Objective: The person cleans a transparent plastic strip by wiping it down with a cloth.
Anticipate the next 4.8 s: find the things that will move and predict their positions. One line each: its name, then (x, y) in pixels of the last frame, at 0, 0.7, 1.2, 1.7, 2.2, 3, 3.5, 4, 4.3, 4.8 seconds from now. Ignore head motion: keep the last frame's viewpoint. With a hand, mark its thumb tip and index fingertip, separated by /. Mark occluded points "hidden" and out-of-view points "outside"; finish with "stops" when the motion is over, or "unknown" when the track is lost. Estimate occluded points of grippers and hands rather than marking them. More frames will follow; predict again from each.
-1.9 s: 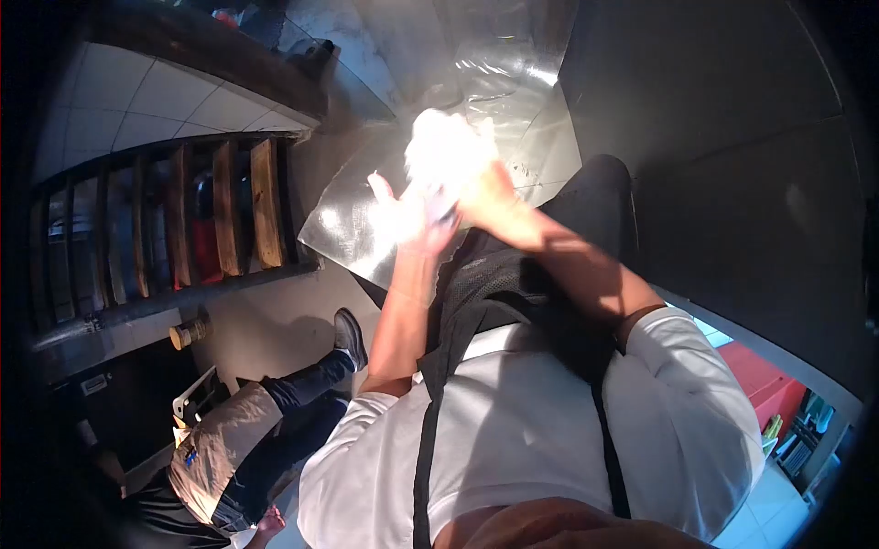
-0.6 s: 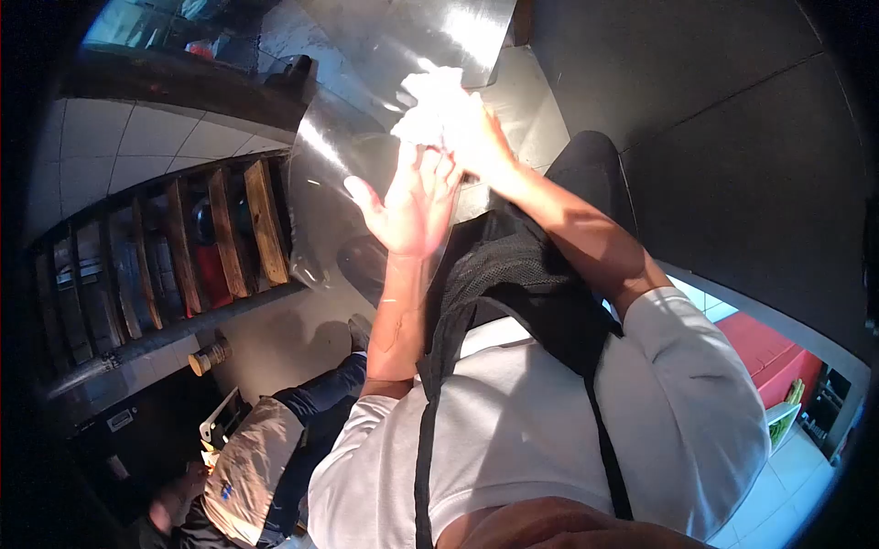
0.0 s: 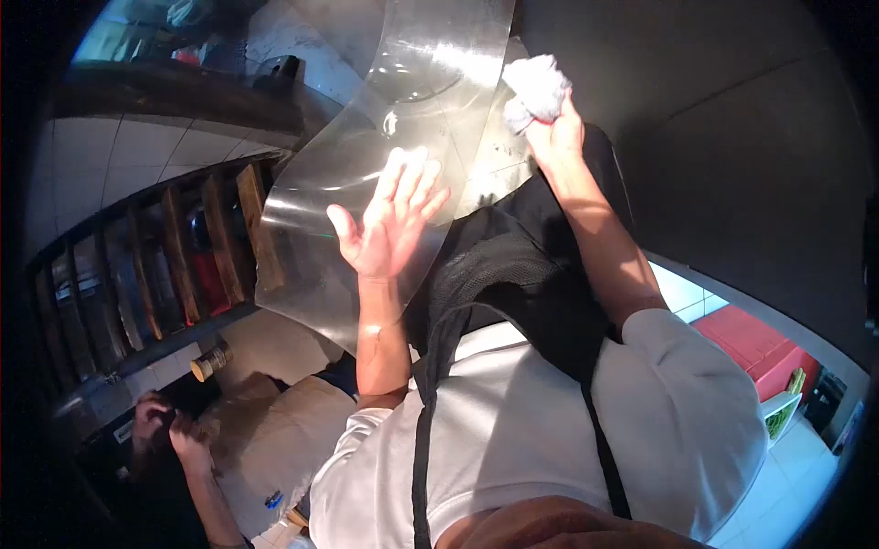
light grey cleaning cloth: (536, 89) (482, 118) (524, 89) (439, 114) (438, 78) (480, 41) (377, 77) (330, 86) (339, 116) (360, 187)
transparent plastic curtain strip: (391, 151) (410, 121) (432, 85) (433, 62) (405, 76) (366, 129) (366, 104) (336, 77) (342, 67) (369, 73)
left hand: (330, 208)/(403, 152) (356, 201)/(375, 158) (346, 171)/(343, 165) (384, 111)/(433, 75) (340, 125)/(421, 79) (277, 159)/(347, 81) (305, 133)/(354, 87) (317, 86)/(299, 59) (276, 113)/(344, 61) (287, 112)/(347, 51)
right hand: (565, 88)/(544, 75) (483, 106)/(471, 104) (523, 87)/(521, 88) (403, 155)/(433, 102) (419, 108)/(428, 70) (506, 18)/(482, 3) (333, 141)/(322, 99) (298, 149)/(286, 116) (342, 138)/(327, 109) (354, 249)/(323, 207)

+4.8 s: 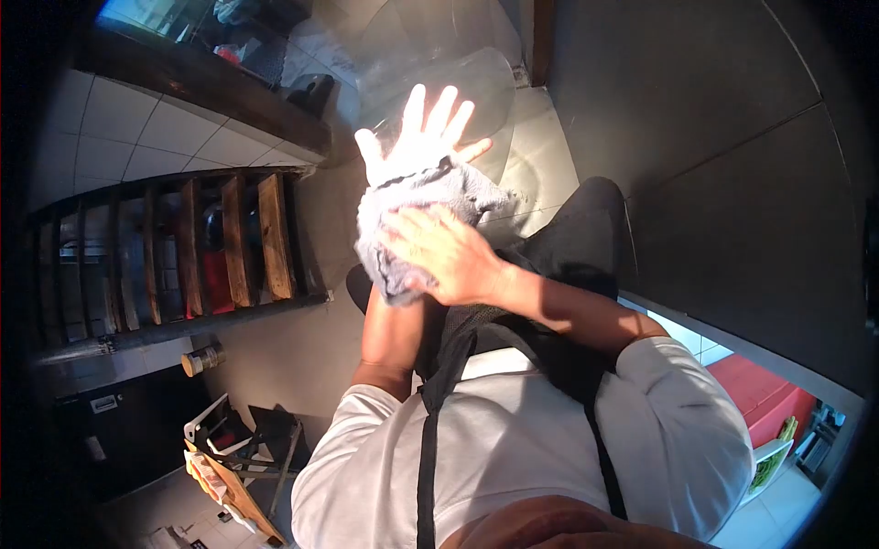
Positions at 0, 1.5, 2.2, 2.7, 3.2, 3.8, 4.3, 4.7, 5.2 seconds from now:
light grey cleaning cloth: (419, 217) (472, 86) (427, 176) (449, 158) (499, 143) (507, 161) (484, 113) (503, 174) (499, 180)
transparent plastic curtain strip: (442, 110) (441, 128) (457, 108) (411, 43) (418, 40) (471, 40) (433, 86) (375, 148) (407, 66)
left hand: (357, 131)/(424, 84) (377, 165)/(451, 120) (393, 165)/(428, 123) (377, 179)/(429, 122) (393, 174)/(400, 110) (495, 99)/(507, 105) (418, 7)/(396, 16) outside (373, 16)/(352, 8)
right hand: (404, 275)/(381, 230) (450, 101)/(456, 77) (426, 220)/(423, 192) (439, 207)/(434, 172) (513, 105)/(501, 103) (485, 181)/(506, 168) (465, 123)/(479, 117) (480, 193)/(475, 182) (498, 164)/(488, 160)

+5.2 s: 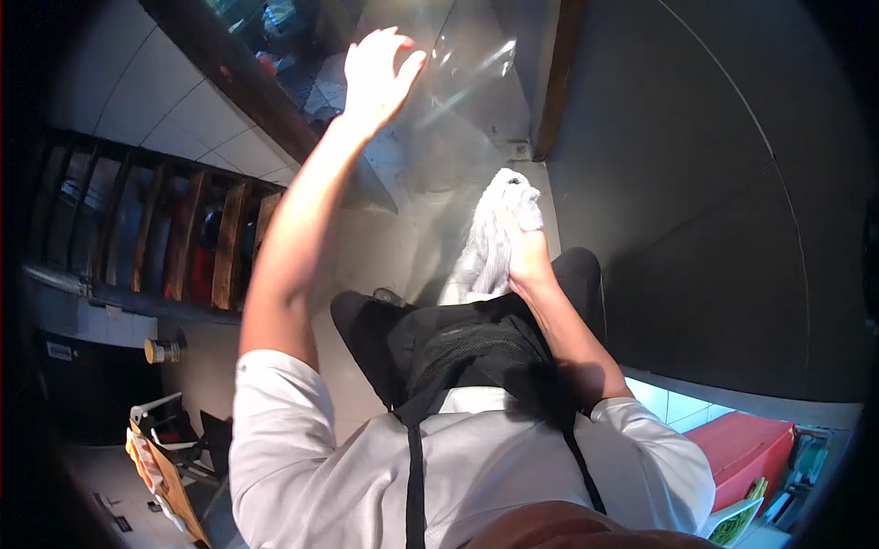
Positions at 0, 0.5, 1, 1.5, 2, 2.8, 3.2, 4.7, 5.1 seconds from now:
light grey cleaning cloth: (497, 226) (513, 242) (534, 233) (484, 213) (538, 168) (521, 204) (573, 217) (535, 74) (527, 94)
transparent plastic curtain strip: (439, 110) (419, 124) stops
transparent plastic curtain strip: (508, 89) (537, 162) (488, 201) (494, 239) (507, 236) (498, 211) (486, 186) (496, 168) (494, 173)
left hand: (419, 61)/(403, 49) (447, 246)/(478, 254) (449, 250)/(445, 241) (424, 309)/(415, 277) (433, 304)/(421, 274) (430, 280)/(421, 267) (439, 266)/(427, 254) (441, 301)/(432, 281) (440, 299)/(429, 285)
right hand: (499, 211)/(490, 207) (522, 224)/(511, 231) (517, 235)/(512, 233) (464, 219)/(461, 205) (527, 198)/(516, 178) (548, 195)/(531, 189) (607, 212)/(567, 196) (554, 56)/(548, 53) (532, 58)/(522, 70)

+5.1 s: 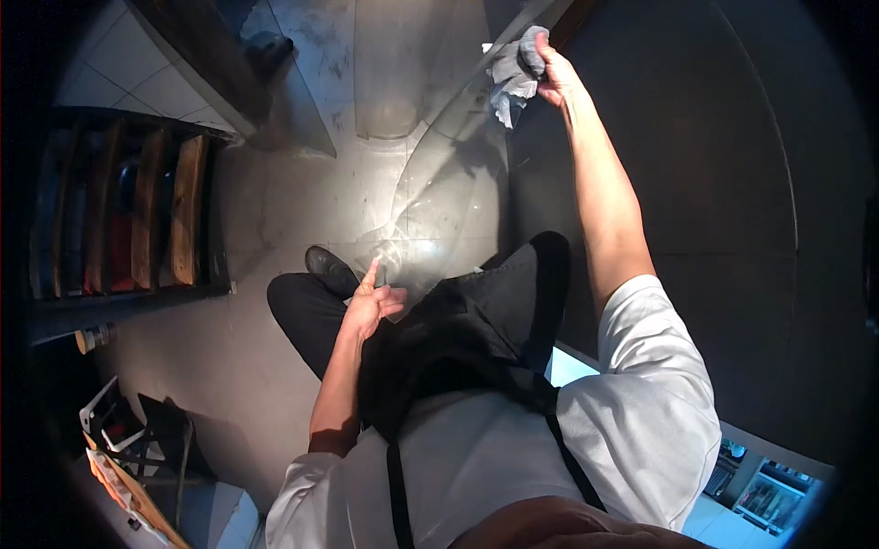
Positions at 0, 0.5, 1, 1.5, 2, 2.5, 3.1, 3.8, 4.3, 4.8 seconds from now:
light grey cleaning cloth: (516, 71) (532, 96) (535, 161) (480, 234) (477, 232) (629, 59) outside (528, 151) (461, 241) (460, 245)
transparent plastic curtain strip: (460, 151) (469, 141) (496, 154) (480, 138) (483, 99) (538, 74) (571, 85) (554, 78) (514, 34) (514, 34)
left hand: (388, 283)/(373, 263) (402, 216)/(346, 161) (544, 109)/(540, 105) (519, 91)/(512, 92) (438, 171)/(440, 160) (494, 198)/(490, 159) (502, 191)/(505, 157) (487, 241)/(482, 194) (378, 263)/(362, 246) (360, 253)/(361, 249)
right hand: (537, 35)/(516, 43) (545, 83)/(535, 80) (535, 159)/(530, 154) (473, 231)/(472, 227) (476, 230)/(472, 223) (660, 73)/(634, 36) outside (521, 154)/(529, 152) (455, 240)/(457, 230) (457, 251)/(459, 239)

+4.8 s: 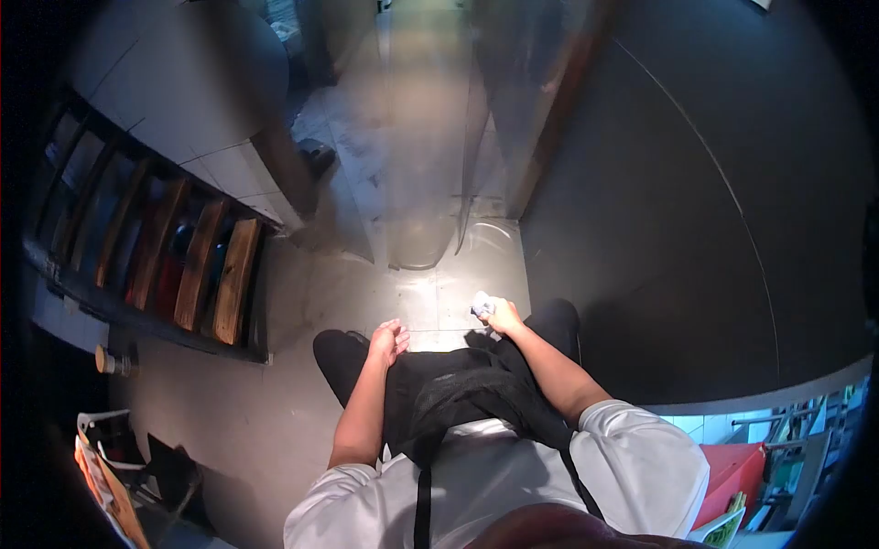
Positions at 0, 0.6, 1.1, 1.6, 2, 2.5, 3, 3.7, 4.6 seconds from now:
light grey cleaning cloth: (482, 312) (485, 309) (459, 316) (474, 306) (478, 306) (473, 291) (488, 213) outside outside
transparent plastic curtain strip: (330, 151) (330, 151) (330, 151) (330, 151) (330, 151) (363, 117) (348, 111) (339, 115) (334, 88)
left hand: (396, 320)/(397, 319) (401, 302)/(407, 306) (393, 306)/(401, 308) (369, 309)/(381, 312) (345, 153)/(356, 162) (353, 107)/(363, 119) (329, 173)/(330, 148) (361, 227)/(343, 194) (358, 220)/(347, 188)
right hand: (479, 317)/(481, 308) (484, 300)/(479, 297) (459, 304)/(451, 304) (479, 290)/(468, 293) (480, 293)/(470, 295) (470, 284)/(467, 291) (502, 217)/(492, 207) (303, 11)/outside outside

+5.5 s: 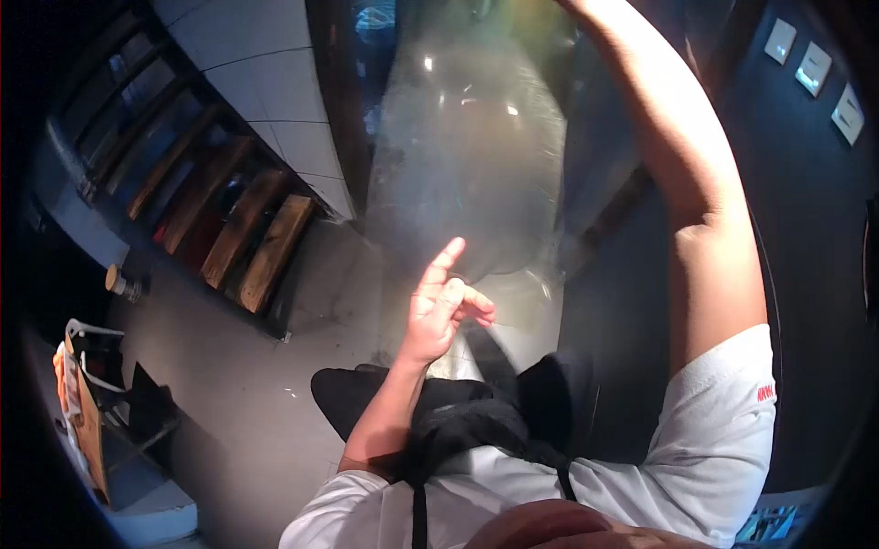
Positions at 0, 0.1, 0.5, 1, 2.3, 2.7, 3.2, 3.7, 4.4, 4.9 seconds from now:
light grey cleaning cloth: (437, 87) (434, 102) (423, 165) (437, 111) (520, 43) (481, 226) (526, 115) (497, 175) (511, 241) (453, 309)
transparent plastic curtain strip: (470, 144) (460, 145) (421, 149) (416, 130) (438, 136) (424, 146) (440, 145) (440, 137) (460, 144) (418, 117)

